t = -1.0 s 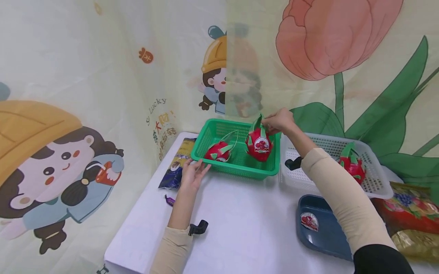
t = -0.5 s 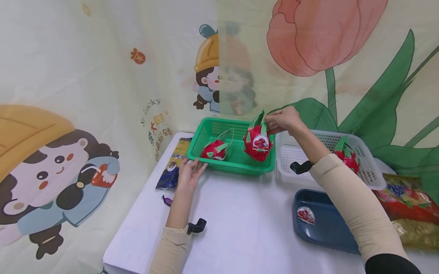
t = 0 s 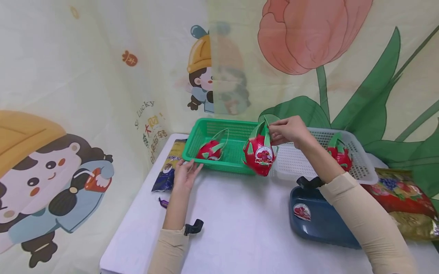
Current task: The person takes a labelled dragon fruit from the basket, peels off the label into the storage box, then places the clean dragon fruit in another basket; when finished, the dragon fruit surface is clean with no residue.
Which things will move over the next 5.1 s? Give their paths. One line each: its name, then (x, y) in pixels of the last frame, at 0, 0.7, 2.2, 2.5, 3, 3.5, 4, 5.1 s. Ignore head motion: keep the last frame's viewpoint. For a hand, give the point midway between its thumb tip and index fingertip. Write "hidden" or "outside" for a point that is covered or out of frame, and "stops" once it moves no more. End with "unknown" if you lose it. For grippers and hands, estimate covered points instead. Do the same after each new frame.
red dragon fruit: (259, 154) (263, 188) (247, 209) (247, 205) stops
red and white fruit label: (264, 155) (270, 192) (251, 210) (251, 205) (249, 203) stops
left hand: (188, 159) (188, 159) (189, 159) (188, 158) (188, 159) (200, 163) (227, 172) (239, 181)
right hand: (268, 127) (273, 159) (257, 184) (257, 182) (255, 181) (257, 180) (257, 181) (254, 191)

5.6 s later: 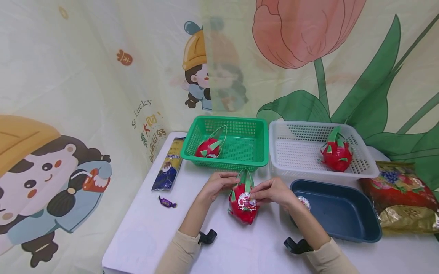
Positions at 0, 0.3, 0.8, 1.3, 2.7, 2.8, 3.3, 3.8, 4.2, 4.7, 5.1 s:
red and white fruit label: (247, 202) (246, 202) (246, 201) (245, 202) (279, 187) (283, 186) (301, 186) (314, 185) (319, 197) (321, 204) (320, 208)
right hand: (250, 195) (250, 195) (249, 194) (248, 196) (283, 180) (288, 181) (306, 180) (317, 180) (322, 191) (324, 197) (323, 201)

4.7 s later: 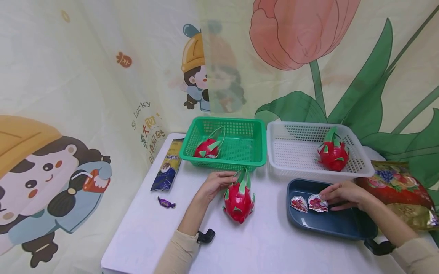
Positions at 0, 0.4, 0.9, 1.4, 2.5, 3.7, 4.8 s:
red dragon fruit: (239, 202) (238, 201) (239, 201) (238, 202) (239, 203) (252, 208) (301, 171)
left hand: (235, 177) (235, 176) (234, 177) (235, 177) (236, 177) (241, 178) (252, 174)
right hand: (321, 197) (320, 200) (321, 198) (320, 192) (254, 176) (261, 187) (312, 148)

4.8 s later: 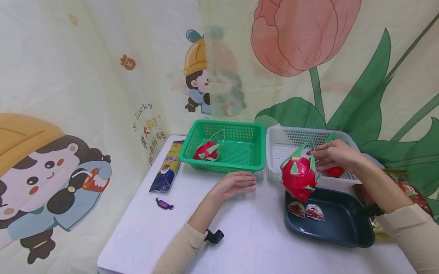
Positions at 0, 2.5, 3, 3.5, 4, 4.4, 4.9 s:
red dragon fruit: (299, 176) hidden hidden (302, 158) stops
left hand: (251, 177) (271, 169) (271, 169) (268, 172) (246, 174) (217, 168) (190, 163)

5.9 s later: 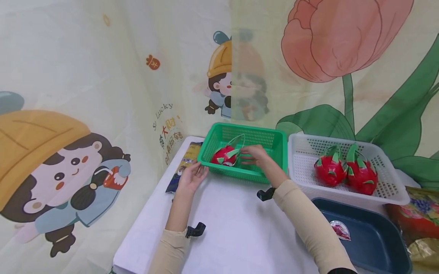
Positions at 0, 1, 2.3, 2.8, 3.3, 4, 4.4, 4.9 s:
red dragon fruit: (225, 157) (232, 155) (254, 169) (265, 189) (268, 210) (263, 217) (257, 215) (257, 215)
red and white fruit label: hidden (235, 163) (259, 179) (271, 199) (274, 220) (269, 226) (261, 222) (261, 222)
left hand: (197, 162) (198, 161) (198, 160) (198, 160) (197, 160) (198, 160) (203, 163) (236, 177)
right hand: (241, 150) (247, 144) (274, 151) (281, 168) (278, 186) (270, 194) (265, 193) (267, 190)

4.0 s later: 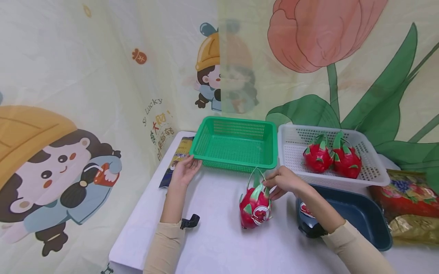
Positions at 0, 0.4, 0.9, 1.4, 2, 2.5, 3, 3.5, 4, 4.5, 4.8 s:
red and white fruit label: (261, 215) (253, 211) (253, 211) (254, 212) (254, 212) (252, 208) (250, 206) (251, 206) (251, 205) stops
left hand: (190, 154) (195, 157) (228, 169) (241, 175) (250, 184) (244, 183) (244, 182) (245, 185) (243, 184) stops
right hand: (261, 184) (256, 183) (258, 180) (270, 186) (266, 203) (262, 204) (258, 200) (256, 200) (257, 201) (256, 198) (254, 195)

